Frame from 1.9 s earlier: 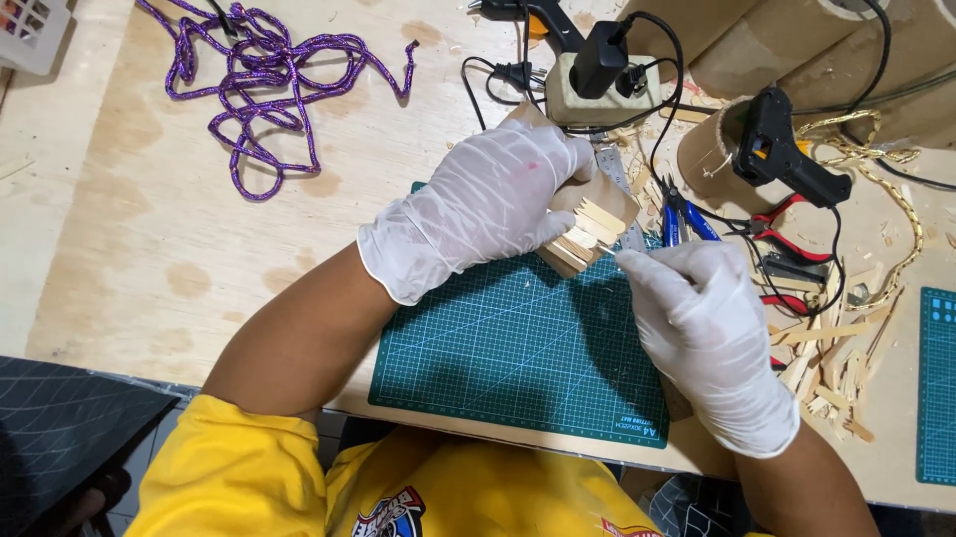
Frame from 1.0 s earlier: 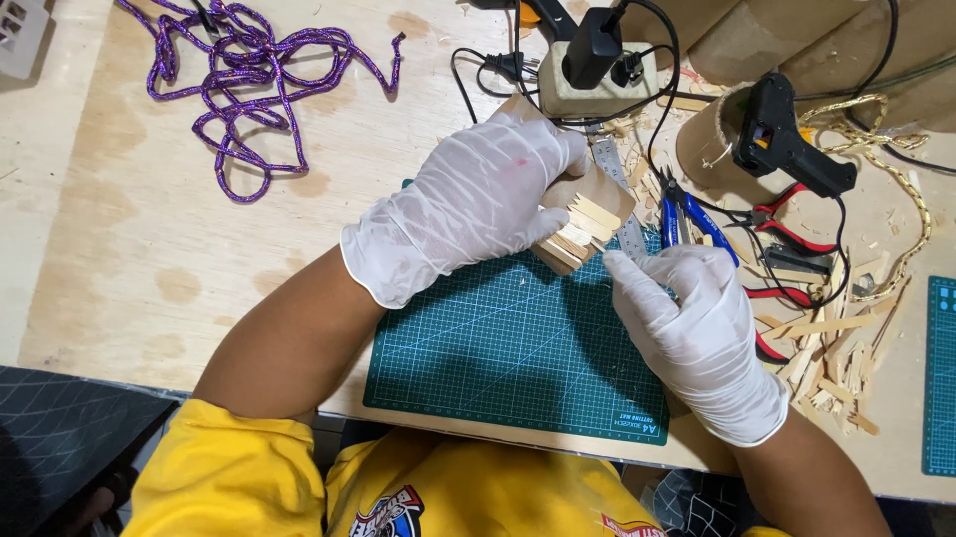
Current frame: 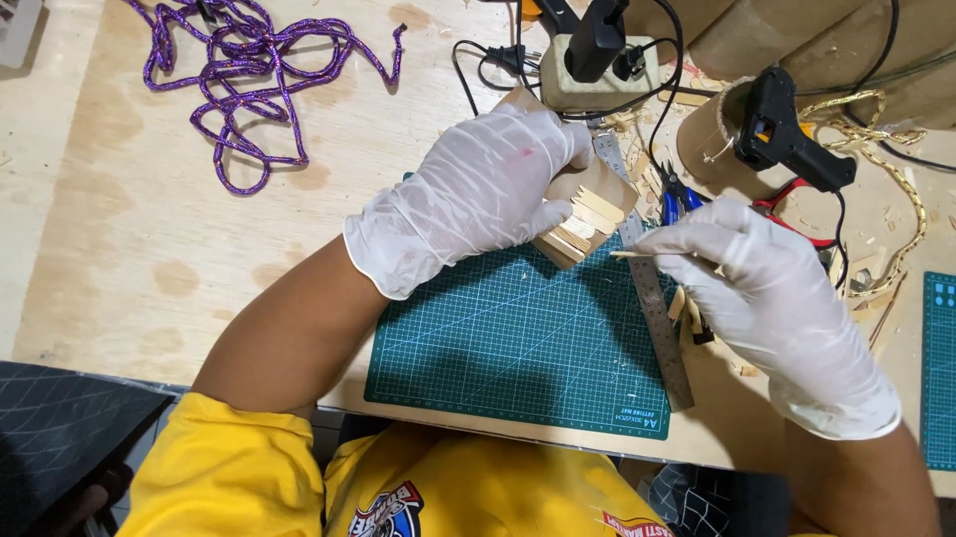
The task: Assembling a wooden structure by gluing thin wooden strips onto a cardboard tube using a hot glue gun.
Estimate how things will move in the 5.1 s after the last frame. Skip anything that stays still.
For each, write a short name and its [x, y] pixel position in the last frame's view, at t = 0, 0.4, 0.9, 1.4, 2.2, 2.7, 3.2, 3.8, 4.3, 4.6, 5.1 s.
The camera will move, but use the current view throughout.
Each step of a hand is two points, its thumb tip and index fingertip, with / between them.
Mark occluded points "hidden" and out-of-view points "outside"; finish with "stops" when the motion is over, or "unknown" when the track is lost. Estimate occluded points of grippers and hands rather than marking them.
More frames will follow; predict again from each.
thin wooden stick: [639, 254] [638, 242] [622, 244] [617, 243] [607, 241] [607, 240] [608, 239] [607, 240] [606, 241] [604, 243] [628, 322]
right hand: [661, 260]/[643, 240] [659, 240]/[653, 231] [641, 247]/[638, 236] [635, 252]/[632, 233] [636, 253]/[627, 239] [632, 255]/[627, 231] [641, 247]/[634, 232] [641, 251]/[627, 228] [630, 252]/[631, 258] [628, 256]/[621, 257] [643, 318]/[652, 343]

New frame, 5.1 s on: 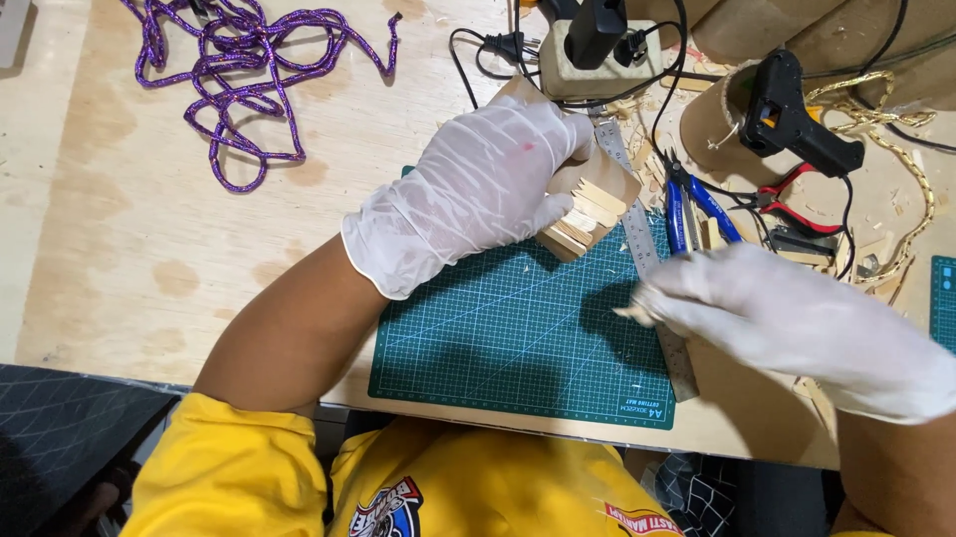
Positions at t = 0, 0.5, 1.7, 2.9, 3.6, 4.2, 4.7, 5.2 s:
cardboard tube with glued wooden strips: [584, 182] [587, 181] [545, 176] [566, 155] [564, 163] [567, 160] [573, 163] [576, 169]
black hot glue gun: [792, 119] [792, 119] [792, 119] [785, 117] [735, 263] [656, 282] stops
left hand: [557, 189]/[566, 159] [566, 185]/[569, 167] [521, 305]/[513, 258] [553, 213]/[557, 126] [550, 247]/[529, 133] [572, 274]/[509, 131] stops
right hand: [648, 308]/[658, 333] [879, 457]/[887, 452] [617, 197]/[610, 146] [801, 167]/[847, 96] [715, 308]/[711, 261] [638, 321]/[645, 238] [653, 331]/[646, 225] [650, 334]/[642, 247]

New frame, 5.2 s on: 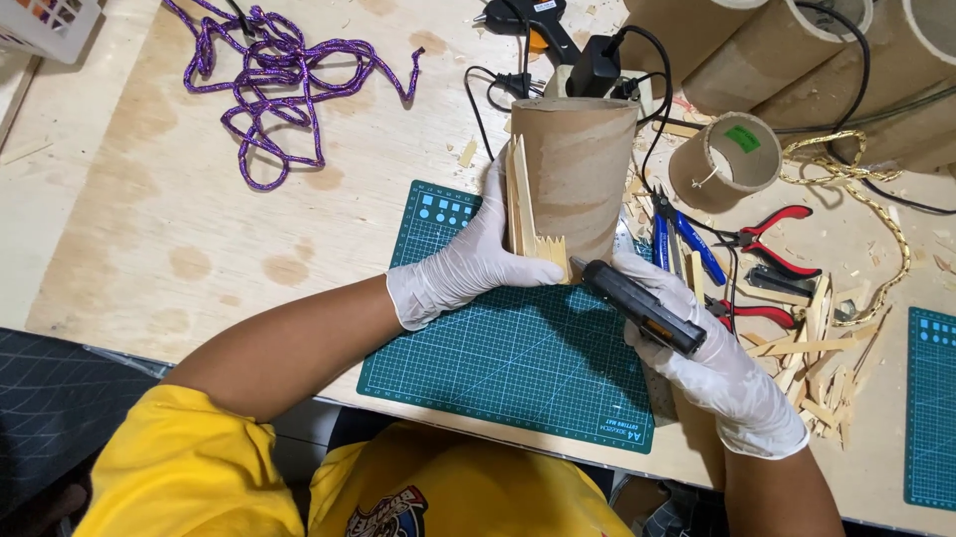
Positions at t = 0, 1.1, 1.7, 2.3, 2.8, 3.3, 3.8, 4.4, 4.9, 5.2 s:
right hand: [630, 347]/[626, 264] [626, 346]/[622, 273] [611, 347]/[624, 288] [596, 343]/[626, 292] [579, 340]/[627, 282] [591, 334]/[615, 306] [593, 335]/[617, 313] [585, 343]/[620, 303] stops

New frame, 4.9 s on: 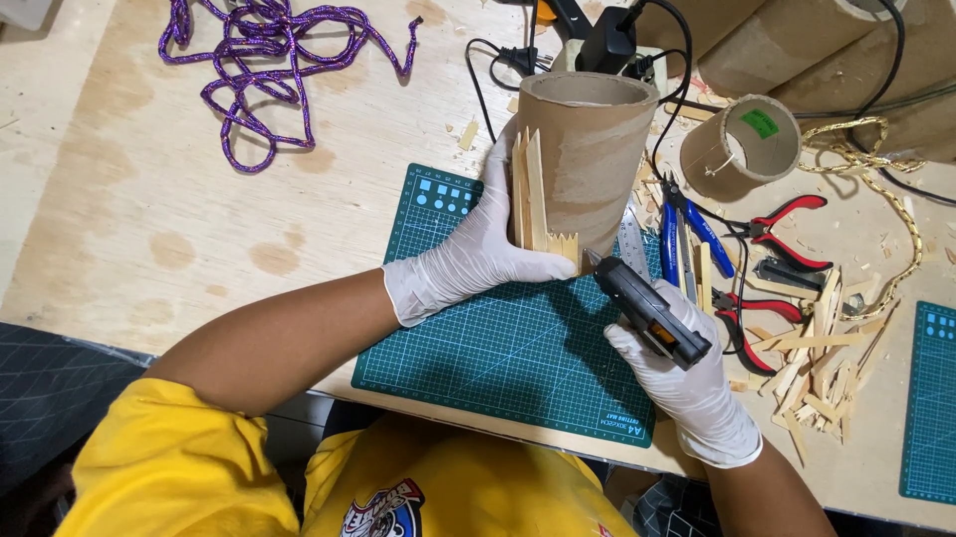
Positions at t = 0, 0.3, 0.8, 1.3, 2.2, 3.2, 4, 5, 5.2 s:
cardboard tube with glued wooden strips: [581, 170] [579, 170] [580, 170] [577, 167] [563, 157] [561, 152] [560, 151] [556, 147] [564, 141]
left hand: [574, 272]/[518, 120] [576, 275]/[516, 118] [572, 271]/[516, 118] [576, 274]/[515, 125] [566, 270]/[502, 125] [564, 265]/[500, 122] [560, 265]/[498, 124] [564, 259]/[495, 113] [564, 253]/[485, 110]
right hand: [589, 336]/[629, 298] [590, 334]/[633, 296] [592, 333]/[632, 296] [594, 335]/[632, 290] [619, 371]/[638, 281] [617, 383]/[619, 317] [614, 372]/[620, 316] [617, 363]/[626, 319] [631, 369]/[635, 316]

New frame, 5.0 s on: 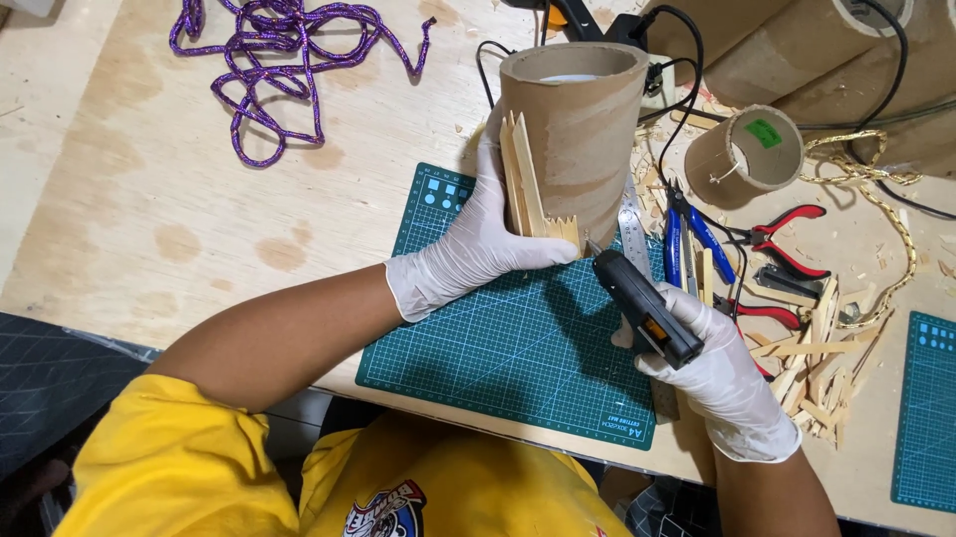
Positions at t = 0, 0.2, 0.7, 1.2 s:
cardboard tube with glued wooden strips: [569, 148] [578, 143] [554, 130] [579, 145]
black hot glue gun: [645, 306] [645, 308] [807, 160] [803, 164]
left hand: [574, 259]/[509, 113] [574, 253]/[500, 109] [571, 229]/[542, 138] [578, 254]/[579, 144]
right hand: [622, 364]/[631, 320] [637, 370]/[641, 318] [782, 202]/[818, 155] [794, 308]/[787, 294]

